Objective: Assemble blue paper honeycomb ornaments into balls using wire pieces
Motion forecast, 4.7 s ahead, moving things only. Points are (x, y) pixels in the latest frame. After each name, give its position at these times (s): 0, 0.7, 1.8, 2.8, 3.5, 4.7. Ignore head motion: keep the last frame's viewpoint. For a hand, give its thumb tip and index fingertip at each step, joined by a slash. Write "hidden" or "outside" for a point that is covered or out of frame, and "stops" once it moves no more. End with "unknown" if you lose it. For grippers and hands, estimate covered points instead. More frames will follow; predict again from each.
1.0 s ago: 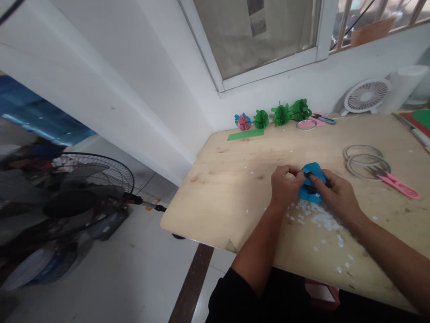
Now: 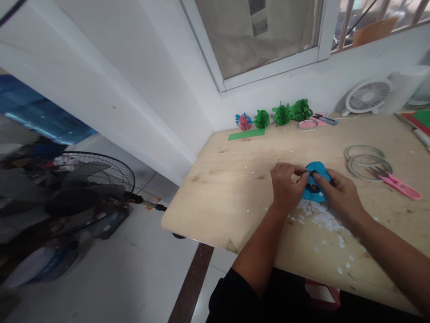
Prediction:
blue paper honeycomb ornament: (314, 181) (314, 183) (316, 180) (319, 177) (317, 180) (322, 171)
left hand: (306, 174)/(307, 174) (302, 174)/(305, 176) (300, 174)/(303, 181) (318, 183)/(317, 183) (300, 175)/(305, 172) (310, 175)/(310, 179)

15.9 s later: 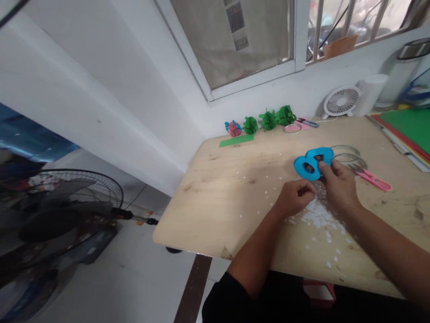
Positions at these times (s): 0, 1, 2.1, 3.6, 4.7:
blue paper honeycomb ornament: (314, 163) (310, 165) (302, 173) (296, 172) (303, 169)
left hand: (313, 196)/(315, 198) (291, 173)/(288, 166) (295, 176)/(292, 172) (301, 180)/(301, 170) (310, 184)/(314, 178)
right hand: (317, 162)/(315, 161) (316, 163)/(313, 160) (305, 169)/(303, 168) (305, 172)/(307, 166) (306, 169)/(311, 165)

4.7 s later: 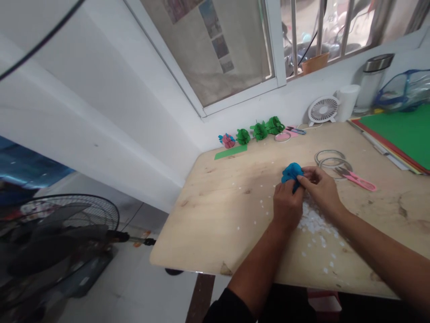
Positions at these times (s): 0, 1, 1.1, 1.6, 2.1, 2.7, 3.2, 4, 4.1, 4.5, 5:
blue paper honeycomb ornament: (293, 176) (294, 175) (294, 174) (297, 176) (295, 179) (286, 179) (283, 177) stops
left hand: (301, 189)/(304, 183) (306, 191)/(308, 191) (308, 191)/(309, 191) (314, 199)/(316, 192) (288, 179)/(280, 171) (283, 177)/(282, 177) (278, 176)/(277, 175) (281, 175)/(282, 175) (282, 175)/(282, 175) (278, 175)/(279, 175) (278, 175)/(279, 173)
right hand: (295, 175)/(301, 171) (296, 174)/(301, 172) (298, 173)/(302, 172) (301, 170)/(305, 172) (298, 172)/(301, 172) (297, 172)/(294, 177) (286, 184)/(287, 178) (288, 181)/(291, 182) (288, 180)/(292, 181) (287, 182)/(286, 181) (292, 177)/(290, 182)

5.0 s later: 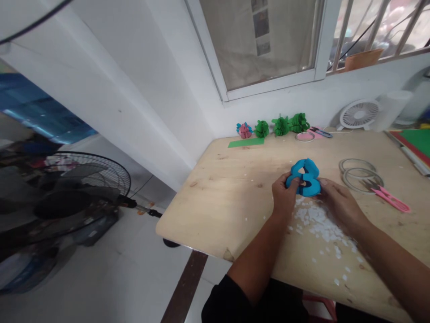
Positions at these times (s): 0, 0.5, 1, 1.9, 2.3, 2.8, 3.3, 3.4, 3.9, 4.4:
blue paper honeycomb ornament: (304, 178) (310, 184) (314, 185) (319, 183) (319, 183) (318, 183) (316, 185) (313, 186) (310, 190) (312, 192)
left hand: (300, 176)/(300, 174) (305, 183)/(303, 171) (306, 187)/(302, 176) (308, 186)/(304, 185) (307, 186)/(305, 185) (308, 187)/(310, 183) (305, 184)/(303, 180) (305, 183)/(300, 176) (301, 180)/(301, 175) (304, 183)/(304, 177)
right hand: (318, 180)/(311, 185) (316, 181)/(310, 177) (312, 183)/(313, 175) (313, 182)/(316, 172) (313, 182)/(316, 172) (313, 181)/(316, 171) (313, 182)/(315, 171) (311, 183)/(313, 172) (311, 184)/(310, 171) (315, 181)/(308, 175)

